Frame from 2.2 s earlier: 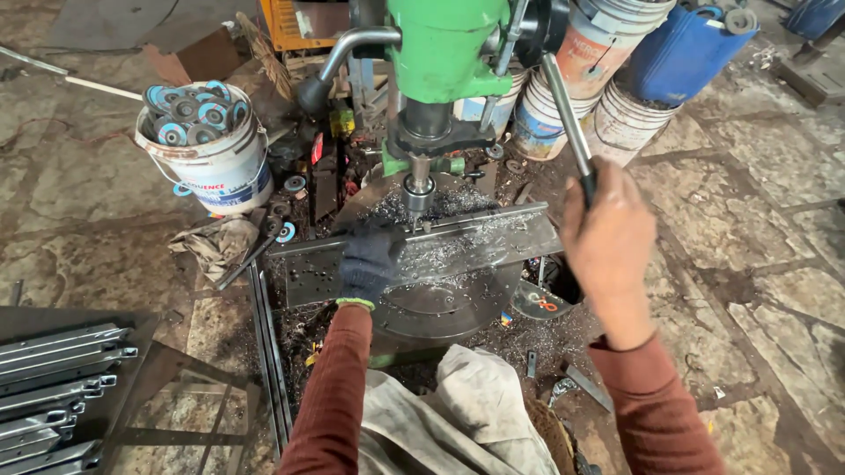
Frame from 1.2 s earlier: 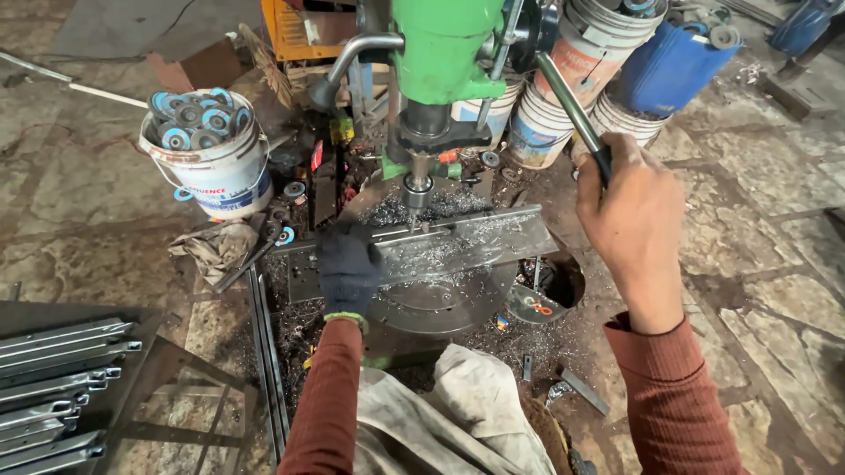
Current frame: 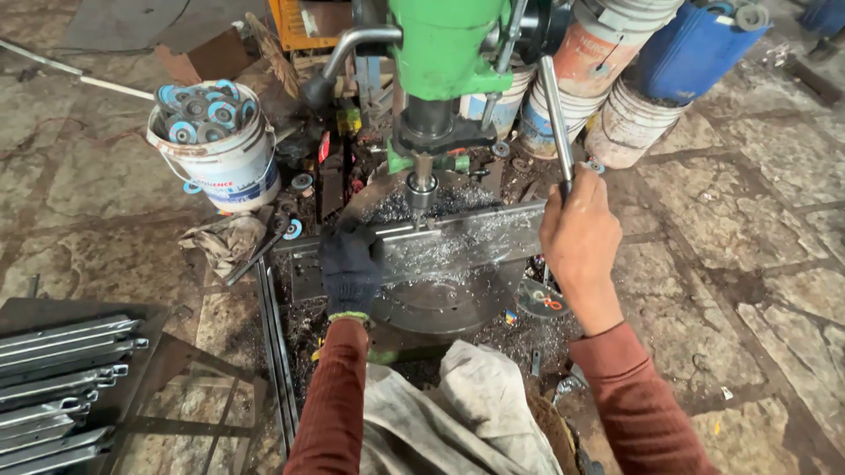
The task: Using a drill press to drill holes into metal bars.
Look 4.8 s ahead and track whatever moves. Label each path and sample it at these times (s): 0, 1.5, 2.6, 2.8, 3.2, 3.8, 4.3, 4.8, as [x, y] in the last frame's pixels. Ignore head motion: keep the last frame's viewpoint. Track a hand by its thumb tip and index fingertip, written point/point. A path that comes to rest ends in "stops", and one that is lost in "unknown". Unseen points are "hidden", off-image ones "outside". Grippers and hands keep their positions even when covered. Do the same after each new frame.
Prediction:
drill press feed lever with black grip: [558, 127] [589, 115] [583, 114] [580, 113] [580, 116] [572, 121] [591, 107] [614, 99]
square metal bar: [362, 235] [320, 246] [368, 253] stops
left hand: [377, 242]/[367, 238] [350, 252]/[344, 251] [386, 255]/[379, 243] [383, 253]/[375, 246] [378, 248]/[378, 239] [382, 250]/[377, 236] [382, 249]/[373, 234] [388, 261]/[374, 240]
right hand: [555, 190]/[576, 170] [598, 162]/[614, 151] [597, 164]/[612, 151] [594, 166]/[611, 154] [592, 169]/[606, 156] [578, 178]/[592, 166] [607, 152]/[623, 150] [630, 121]/[652, 122]

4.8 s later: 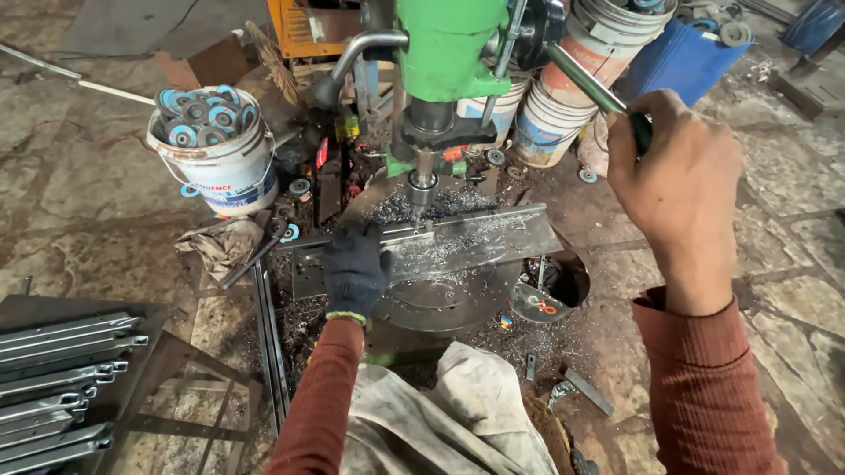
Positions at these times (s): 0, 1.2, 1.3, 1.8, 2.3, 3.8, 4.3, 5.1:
drill press feed lever with black grip: [602, 95] [603, 94] [607, 94] [581, 106] [552, 129] hidden hidden [592, 105]
square metal bar: hidden hidden hidden hidden hidden hidden outside [288, 265]
left hand: [387, 254]/[374, 233] [390, 264]/[374, 219] [391, 259]/[376, 223] [378, 243]/[376, 236] [378, 236]/[376, 233] outside outside [209, 258]/[207, 258]
right hand: [616, 115]/[637, 116] [623, 117]/[638, 120] [626, 121]/[642, 127] [598, 150]/[612, 148] [553, 183]/[567, 164] unknown

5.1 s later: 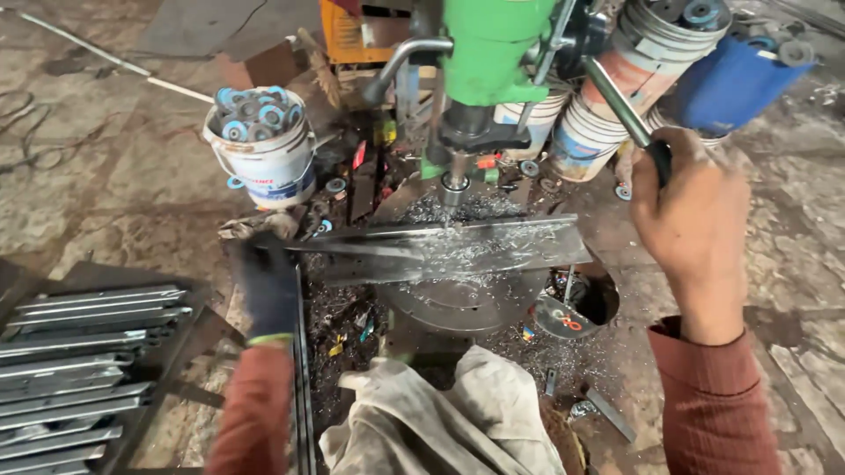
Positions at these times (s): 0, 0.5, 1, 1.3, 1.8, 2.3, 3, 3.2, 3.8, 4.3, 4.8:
drill press feed lever with black grip: [626, 113] [620, 113] [617, 119] [602, 132] [605, 128] [609, 117] [593, 130] [587, 132] [611, 118] stops
square metal bar: [337, 248] [384, 242] [395, 238] [394, 239] [390, 240] [396, 238] [397, 234] [397, 234] [388, 237] [392, 240] [416, 242]
left hand: [272, 235]/[270, 235] [382, 243]/[375, 232] [404, 243]/[399, 237] [401, 244]/[398, 239] [392, 244]/[389, 227] [416, 237]/[419, 221] [424, 234]/[427, 232] [424, 237]/[427, 233] [394, 247]/[388, 234] [405, 249]/[402, 240] [384, 241]/[375, 233]
right hand: [653, 158]/[662, 147] [637, 158]/[652, 150] [631, 172]/[641, 156] [602, 193]/[618, 179] [616, 177]/[633, 167] [626, 164]/[638, 159] [596, 185]/[610, 180] [590, 194]/[609, 182] [621, 160]/[638, 153] [621, 162]/[634, 158] [617, 165]/[633, 160]

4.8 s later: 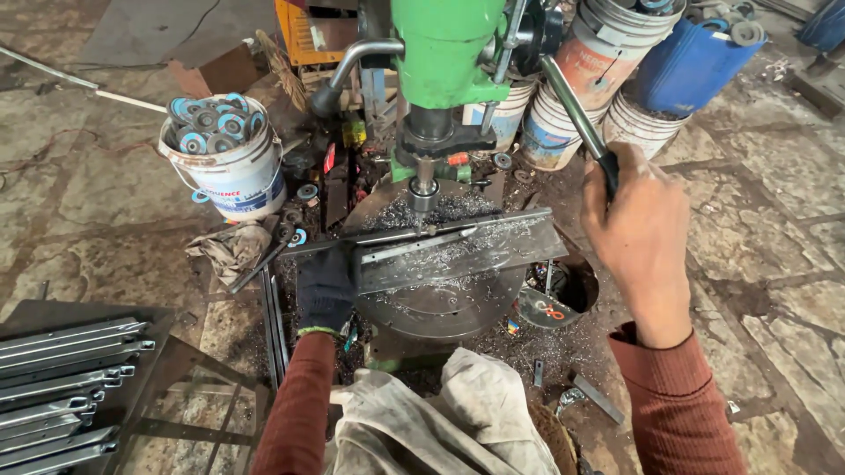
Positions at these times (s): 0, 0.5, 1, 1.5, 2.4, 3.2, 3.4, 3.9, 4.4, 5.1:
drill press feed lever with black grip: [581, 119] [581, 118] [581, 120] [583, 123] [569, 128] [577, 127] [595, 118] [574, 122] [562, 136] [564, 133]
square metal bar: [393, 251] [385, 260] [390, 249] [392, 251] [387, 243] [383, 246] [363, 249] stops
left hand: [360, 252]/[350, 244] [364, 262]/[361, 254] [368, 258]/[358, 253] [372, 262]/[363, 239] [392, 247]/[389, 248] [386, 251]/[378, 249] [349, 250]/[339, 249] [365, 249]/[356, 242] [364, 251]/[354, 246] [369, 256]/[359, 242]
right hand: [592, 166]/[607, 160] [592, 166]/[606, 158] [592, 169]/[605, 164] [592, 170]/[604, 164] [573, 185]/[595, 176] [587, 173]/[605, 169] [606, 157]/[620, 159] [582, 169]/[596, 169] [559, 188]/[577, 179] [567, 187]/[583, 177]

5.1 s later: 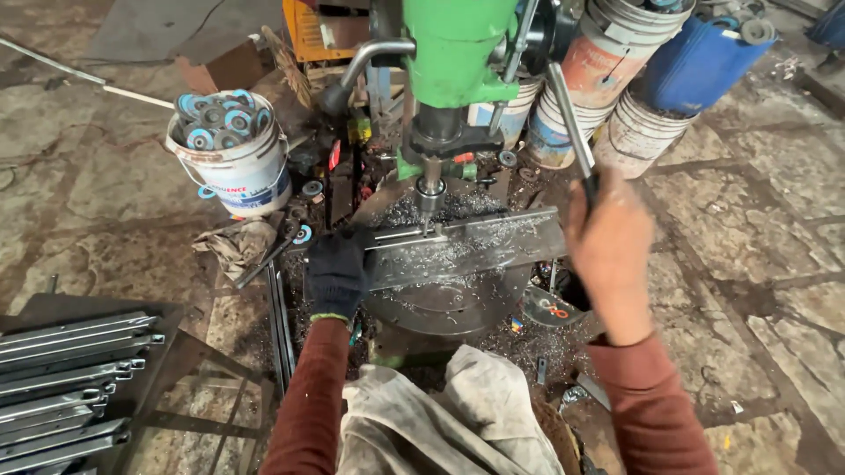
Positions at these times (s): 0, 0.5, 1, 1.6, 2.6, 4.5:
drill press feed lever with black grip: [573, 129] [586, 116] [592, 113] [585, 120] [592, 117] hidden
square metal bar: [374, 245] [379, 261] [375, 261] [372, 245] [369, 245] [398, 228]
left hand: [374, 252]/[364, 237] [370, 259]/[367, 255] [370, 261]/[365, 258] [385, 249]/[379, 245] [373, 249]/[370, 240] [395, 227]/[394, 214]
right hand: [575, 184]/[592, 173] [594, 160]/[610, 157] [601, 157]/[616, 157] [596, 167]/[609, 163] [605, 168]/[619, 164] [496, 297]/[495, 285]

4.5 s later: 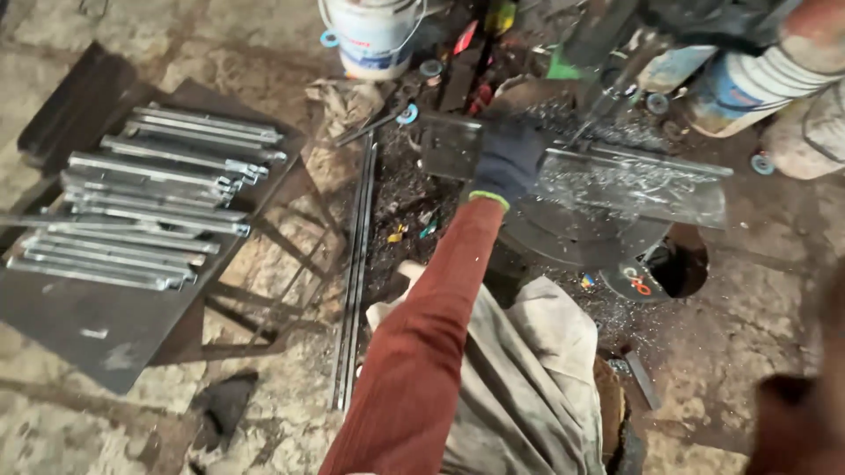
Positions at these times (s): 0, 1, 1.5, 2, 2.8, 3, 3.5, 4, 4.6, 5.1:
square metal bar: [539, 150] [568, 151] [566, 150] [574, 150] [569, 157] [565, 158] [554, 160] [491, 185] [462, 148] [510, 156]
left hand: [536, 148]/[540, 133] [548, 147]/[557, 135] [556, 148]/[564, 135] [562, 147]/[568, 135] [556, 176]/[561, 142] [557, 159]/[561, 142] [550, 169]/[548, 150] [476, 186]/[474, 184] [501, 166]/[494, 169] [509, 151]/[512, 140]
right hand: [693, 275]/[703, 261] [426, 453]/[428, 417] [473, 447]/[470, 396] unknown

